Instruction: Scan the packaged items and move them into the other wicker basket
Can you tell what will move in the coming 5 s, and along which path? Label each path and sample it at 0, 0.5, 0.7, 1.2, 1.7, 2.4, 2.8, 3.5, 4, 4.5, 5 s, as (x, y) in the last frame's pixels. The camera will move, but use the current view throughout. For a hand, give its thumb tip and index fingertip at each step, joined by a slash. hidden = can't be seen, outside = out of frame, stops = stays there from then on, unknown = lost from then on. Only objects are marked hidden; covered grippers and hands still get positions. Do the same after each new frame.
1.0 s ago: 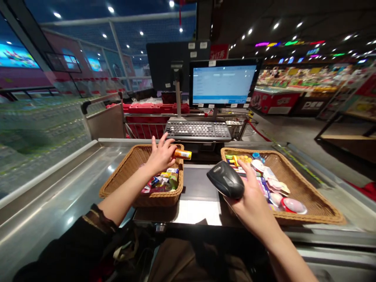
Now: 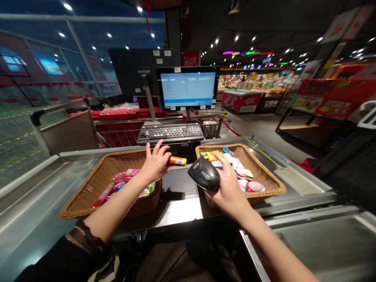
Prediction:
black handheld barcode scanner: (204, 174) (289, 169) (307, 179) (300, 188) (296, 184) (208, 164) (174, 176) (182, 174) (181, 177) (183, 183) (194, 177)
orange candy tube: (178, 161) (222, 165) (237, 173) (245, 184) (245, 184) stops
blue and red candy packet: (120, 186) (120, 186) (120, 186) (120, 186) (120, 186) (120, 186) (120, 186) (132, 184) (145, 165) (164, 163) (171, 162)
left hand: (168, 165)/(172, 158) (213, 171)/(214, 163) (229, 180)/(227, 172) (236, 190)/(232, 183) (239, 190)/(234, 183) (143, 178)/(146, 172) (114, 199)/(130, 187) (123, 190)/(129, 185) (135, 169)/(139, 166) (154, 165)/(157, 162) (158, 165)/(162, 161)
right hand: (209, 184)/(205, 170) (279, 179)/(294, 159) (295, 187)/(306, 172) (292, 195)/(295, 186) (285, 191)/(298, 175) (204, 174)/(208, 164) (173, 185)/(174, 179) (183, 184)/(181, 172) (182, 187)/(180, 173) (189, 192)/(183, 182) (198, 187)/(194, 173)

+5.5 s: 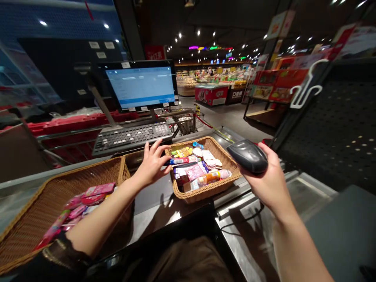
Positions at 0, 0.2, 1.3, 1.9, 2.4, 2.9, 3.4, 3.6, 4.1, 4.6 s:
black handheld barcode scanner: (248, 156) (261, 161) (234, 165) (152, 201) (139, 189) (121, 183) (126, 181) (127, 180) (133, 177) (143, 182)
blue and red candy packet: (180, 161) (197, 163) (195, 170) stops
white and purple candy stick: hidden hidden hidden hidden hidden hidden hidden (92, 205) (83, 194) (102, 182)
left hand: (168, 165)/(172, 161) (188, 166)/(189, 163) (180, 171)/(179, 167) (90, 207)/(95, 204) (101, 212)/(106, 209) (99, 214)/(102, 212) (97, 219)/(105, 212) (93, 222)/(105, 210) (77, 193)/(88, 193) (110, 185)/(114, 179)
right hand: (239, 167)/(253, 144) (251, 170)/(268, 149) (227, 174)/(235, 158) (156, 211)/(149, 198) (145, 197)/(137, 189) (126, 192)/(117, 179) (131, 191)/(125, 183) (133, 191)/(128, 184) (140, 187)/(135, 181) (151, 193)/(145, 184)

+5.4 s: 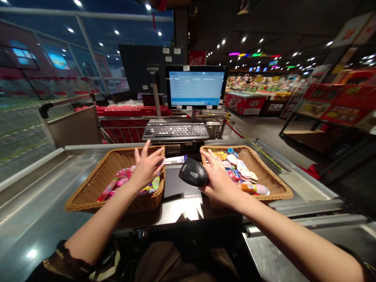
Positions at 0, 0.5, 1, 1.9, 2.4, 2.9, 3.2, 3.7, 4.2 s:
black handheld barcode scanner: (194, 172) (265, 153) (283, 154) hidden hidden (242, 165) (225, 169) (212, 167) (217, 170)
white and purple candy stick: (175, 160) (221, 163) (226, 165) (221, 165) stops
yellow candy tube: hidden hidden hidden hidden (142, 183) (142, 170) (147, 161) (176, 151) (188, 154)
left hand: (164, 164)/(167, 160) (212, 164)/(214, 163) (221, 166)/(221, 166) (151, 164)/(152, 162) (135, 191)/(139, 190) (133, 167)/(138, 167) (141, 160)/(144, 158) (164, 152)/(164, 147) (174, 155)/(173, 149)
right hand: (202, 184)/(196, 170) (264, 168)/(263, 155) (280, 167)/(280, 154) unknown

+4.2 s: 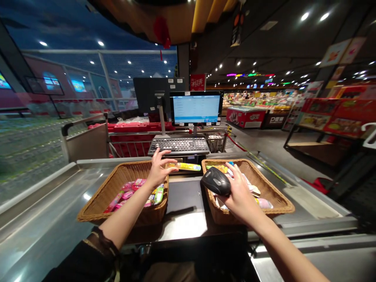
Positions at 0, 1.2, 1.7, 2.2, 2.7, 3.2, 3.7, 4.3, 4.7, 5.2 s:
black handheld barcode scanner: (216, 182) (297, 186) (295, 184) (242, 182) (194, 190) (195, 195) (200, 190) (201, 192) (199, 194) (203, 191)
yellow candy tube: (189, 167) (236, 190) (235, 191) stops
pale pink candy stick: hidden (150, 195) (150, 195) hidden hidden hidden (148, 172) (182, 173) stops
left hand: (176, 168)/(176, 162) (226, 191)/(223, 189) (225, 193)/(223, 190) (170, 179)/(171, 176) (140, 202)/(146, 197) (142, 202)/(148, 202) (145, 179)/(147, 173) (174, 175)/(180, 170) stops
right hand: (221, 192)/(217, 181) (293, 195)/(293, 188) (289, 192)/(293, 181) (239, 191)/(239, 185) (195, 198)/(193, 189) (198, 203)/(193, 191) (200, 198)/(199, 185) (208, 201)/(203, 190) (208, 204)/(202, 192) (211, 201)/(205, 190)

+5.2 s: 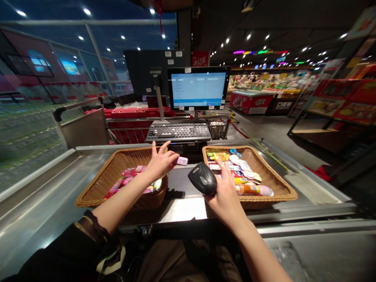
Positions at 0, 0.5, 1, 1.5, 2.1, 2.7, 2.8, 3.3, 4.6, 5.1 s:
black handheld barcode scanner: (203, 179) (288, 175) (314, 183) (296, 176) (206, 181) (196, 183) (197, 182) (199, 184) (189, 177) (192, 177)
pale pink candy stick: (182, 161) (226, 166) (235, 168) (231, 171) stops
flat pink candy packet: hidden hidden hidden hidden (144, 193) (144, 193) (144, 193) (146, 188) (170, 159) (172, 158)
left hand: (173, 163)/(180, 158) (214, 169)/(219, 163) (230, 175)/(228, 172) (216, 165)/(217, 161) (142, 187)/(143, 183) (136, 202)/(145, 192) (135, 202)/(147, 190) (141, 200)/(141, 192) (159, 165)/(168, 149) (161, 164)/(170, 149)
right hand: (210, 189)/(205, 178) (281, 186)/(284, 177) (307, 192)/(309, 183) (290, 186)/(292, 177) (205, 189)/(206, 181) (197, 190)/(195, 181) (198, 190)/(196, 181) (199, 192)/(198, 181) (198, 187)/(192, 175) (201, 188)/(195, 179)

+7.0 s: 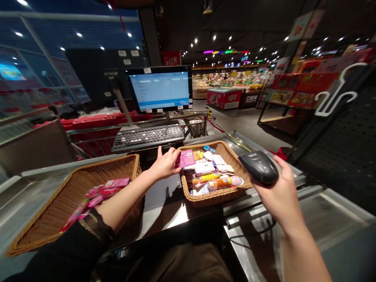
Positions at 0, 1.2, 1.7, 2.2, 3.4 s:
black handheld barcode scanner: (258, 168) (235, 171) (188, 178) (188, 178) (166, 183)
flat pink candy packet: (187, 158) (198, 162) stops
white and purple candy stick: (101, 212) (101, 212) (101, 212) hidden (124, 173)
left hand: (179, 168)/(181, 154) (150, 169)/(151, 163) (97, 227)/(105, 220) unknown
right hand: (250, 175)/(255, 170) (226, 181)/(232, 170) (183, 187)/(186, 176) (183, 188)/(187, 172) (171, 192)/(167, 178)

